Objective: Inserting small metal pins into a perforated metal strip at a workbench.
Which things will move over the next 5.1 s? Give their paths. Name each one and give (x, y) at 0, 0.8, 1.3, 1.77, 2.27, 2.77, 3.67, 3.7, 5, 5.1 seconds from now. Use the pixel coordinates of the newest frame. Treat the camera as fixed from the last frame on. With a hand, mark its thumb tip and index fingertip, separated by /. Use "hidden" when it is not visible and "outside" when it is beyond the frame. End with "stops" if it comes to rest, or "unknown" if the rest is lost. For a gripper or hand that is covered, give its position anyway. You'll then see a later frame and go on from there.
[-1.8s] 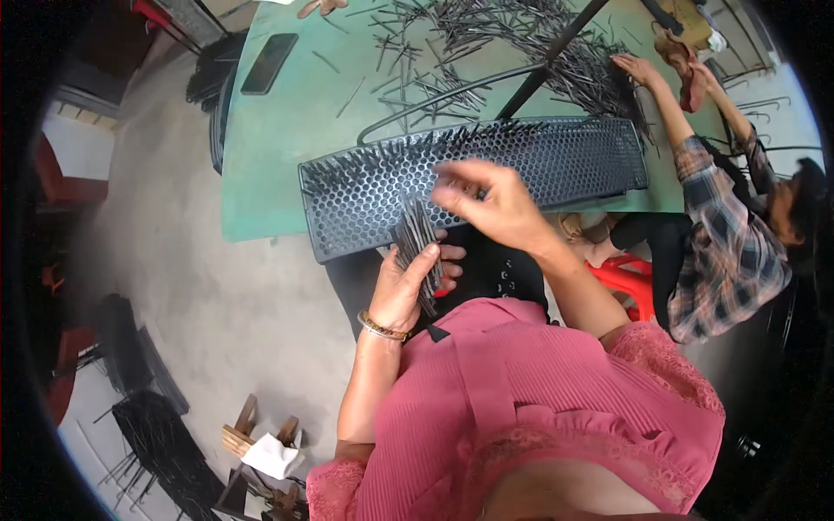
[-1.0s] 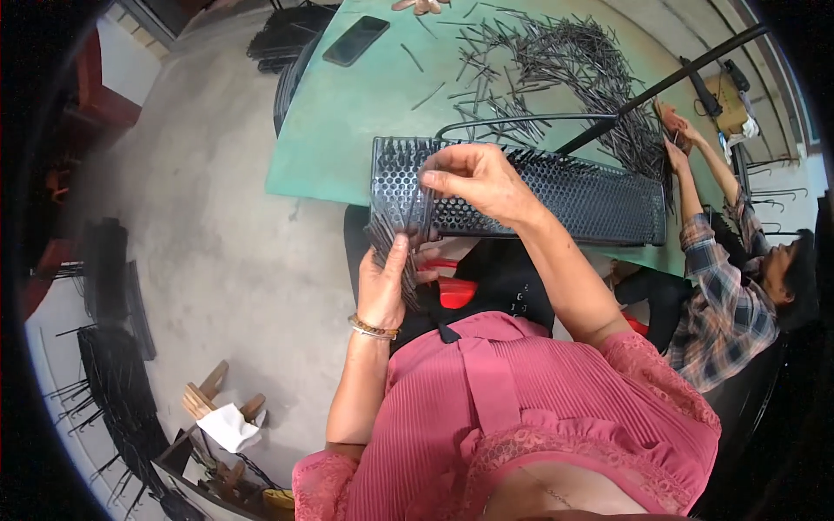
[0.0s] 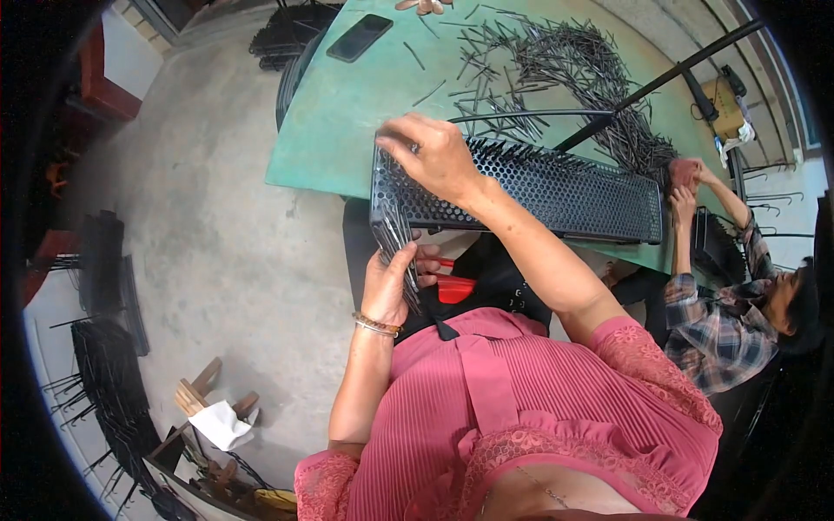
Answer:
bundle of thin metal pins: (397, 244) (405, 247) (404, 247) (405, 247) stops
left hand: (411, 243)/(417, 236) (414, 238)/(425, 236) (412, 240)/(422, 232) (417, 240)/(427, 233) (421, 243)/(430, 234) (428, 245)/(433, 239) (431, 239)/(439, 235) (432, 239)/(439, 235) (427, 242)/(437, 238) (424, 238)/(435, 234)
right hand: (385, 145)/(386, 135) (389, 141)/(393, 130) (395, 151)/(398, 141) (387, 153)/(395, 147) (391, 155)/(400, 150) (389, 164)/(398, 158) (423, 138)/(425, 125) (421, 136)/(424, 122) (415, 163)/(415, 150) (420, 166)/(418, 153)

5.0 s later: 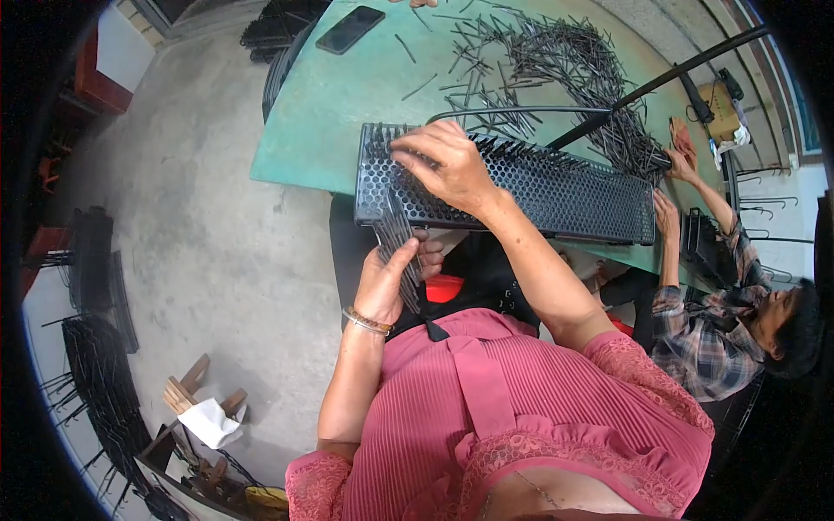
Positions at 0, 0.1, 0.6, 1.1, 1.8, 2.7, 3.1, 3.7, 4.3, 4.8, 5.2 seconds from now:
bundle of thin metal pins: (399, 246) (396, 245) (385, 252) (390, 256) (392, 257) (406, 258) (403, 257) (399, 255) (404, 248) (403, 263) (403, 263)
right hand: (401, 158)/(402, 145) (406, 162)/(404, 148) (399, 155)/(397, 149) (373, 146)/(375, 131) (373, 166)/(363, 144) (393, 138)/(393, 113) (389, 149)/(386, 130) (395, 157)/(384, 140) (412, 196)/(413, 194) (419, 129)/(423, 121) (414, 140)/(417, 127)

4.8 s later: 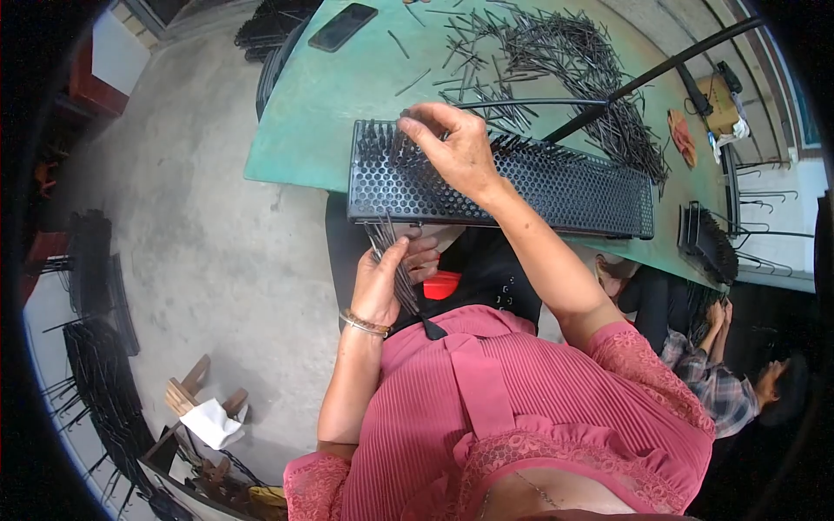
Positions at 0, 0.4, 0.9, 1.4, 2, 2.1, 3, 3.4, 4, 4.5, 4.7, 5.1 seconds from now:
bundle of thin metal pins: (394, 262) (393, 262) (394, 262) (405, 265) (412, 264) (414, 262) (419, 260) (417, 266) (404, 263) (394, 260) (395, 256) (393, 247)
left hand: (401, 238)/(417, 233) (401, 238)/(417, 234) (402, 240)/(418, 235) (416, 243)/(429, 234) (427, 239)/(440, 235) (428, 239)/(440, 236) (433, 243)/(442, 241) (422, 253)/(434, 244) (411, 251)/(421, 242) (399, 240)/(413, 233) (382, 225)/(409, 219) (404, 229)/(418, 225)
right hand: (406, 124)/(410, 117) (401, 136)/(404, 123) (399, 156)/(400, 145) (398, 154)/(400, 141) (410, 225)/(414, 228) (418, 215)/(419, 219) (405, 145)/(403, 128) (399, 147)/(398, 128) (410, 135)/(410, 121) (430, 118)/(421, 118) (425, 253)/(414, 233) (453, 282)/(424, 218)

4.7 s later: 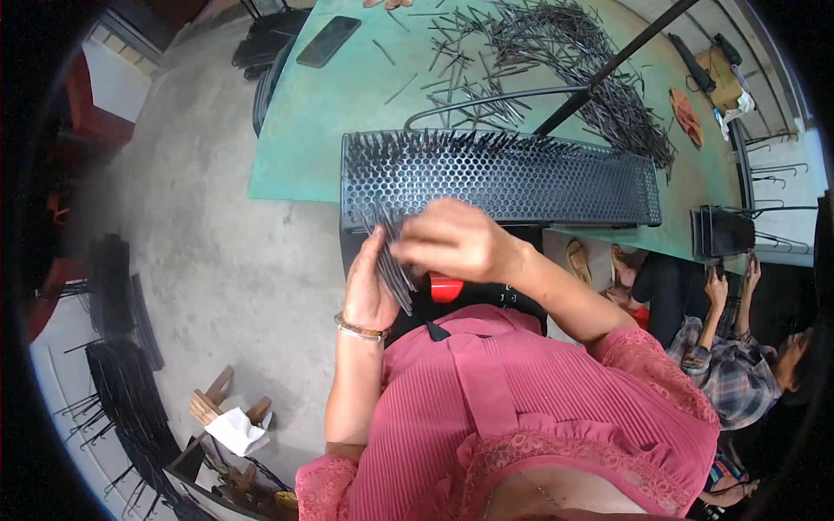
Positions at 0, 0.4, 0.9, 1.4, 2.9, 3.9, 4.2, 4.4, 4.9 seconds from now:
bundle of thin metal pins: (392, 262) (390, 253) (403, 249) (405, 250) (410, 254) (408, 250) (383, 244) (409, 236) (408, 246)
left hand: (377, 233)/(404, 224) (398, 236)/(413, 229) (412, 240)/(424, 240) (414, 231)/(431, 230) (422, 250)/(430, 241) (421, 238)/(432, 231) (396, 233)/(401, 221) (415, 231)/(429, 226) (421, 242)/(434, 241)
right hand: (417, 257)/(403, 240) (446, 284)/(412, 225) (422, 209)/(421, 204) (425, 179)/(426, 183) (386, 167)/(384, 154) (425, 130)/(420, 126) (420, 138)/(414, 134) (411, 195)/(413, 193) (413, 127)/(409, 119)

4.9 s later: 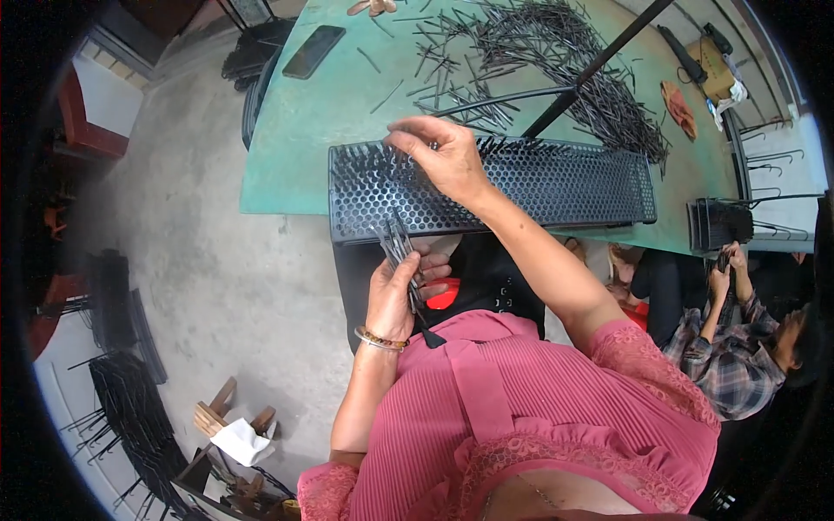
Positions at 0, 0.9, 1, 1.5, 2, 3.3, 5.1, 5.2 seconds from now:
bundle of thin metal pins: (400, 257) (383, 262) (383, 261) (389, 262) (389, 263) (392, 260) (411, 261) (412, 262)
left hand: (413, 252)/(426, 250) (393, 253)/(405, 249) (393, 253)/(406, 249) (399, 256)/(411, 252) (399, 256)/(412, 254) (402, 255)/(413, 251) (418, 257)/(430, 246) (420, 256)/(433, 247)
right hand: (400, 138)/(396, 129) (396, 159)/(393, 139) (395, 161)/(392, 141) (394, 162)/(393, 150) (415, 166)/(408, 149) (399, 166)/(401, 157) (406, 160)/(409, 147) (406, 159)/(409, 146)

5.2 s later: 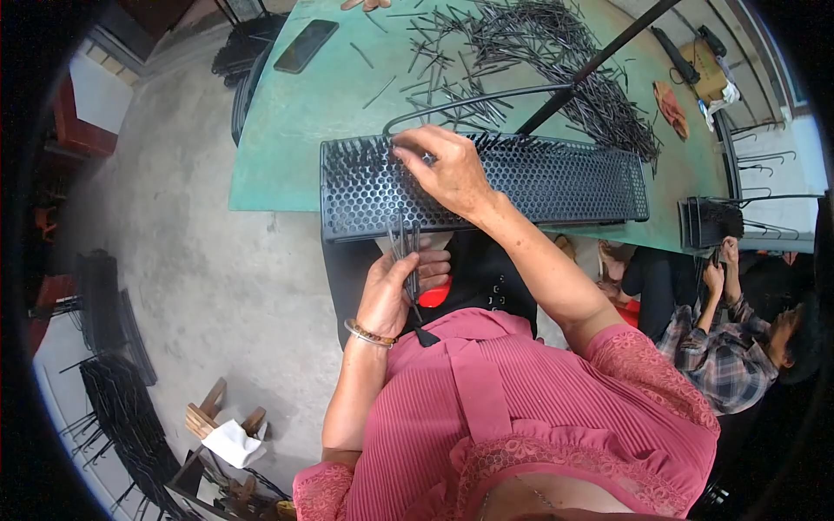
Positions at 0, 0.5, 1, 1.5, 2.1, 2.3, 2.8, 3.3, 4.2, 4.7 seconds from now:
bundle of thin metal pins: (405, 259) (406, 247) (418, 265) (417, 261) (415, 260) (413, 252) (418, 263) (418, 265) (423, 267) (438, 266)
left hand: (414, 253)/(426, 244) (408, 240)/(423, 228) (419, 243)/(436, 238) (424, 246)/(435, 241) (422, 245)/(433, 240) (419, 239)/(429, 231) (428, 243)/(437, 236) (427, 249)/(435, 239) (432, 247)/(443, 238) (450, 251)/(465, 249)
right hand: (400, 154)/(403, 141) (408, 219)/(408, 219) (436, 131)/(434, 119) (438, 134)/(436, 121) (432, 156)/(428, 140) (426, 199)/(426, 186) (441, 140)/(440, 131) (437, 141)/(438, 130) (420, 153)/(421, 140) (426, 222)/(426, 231)

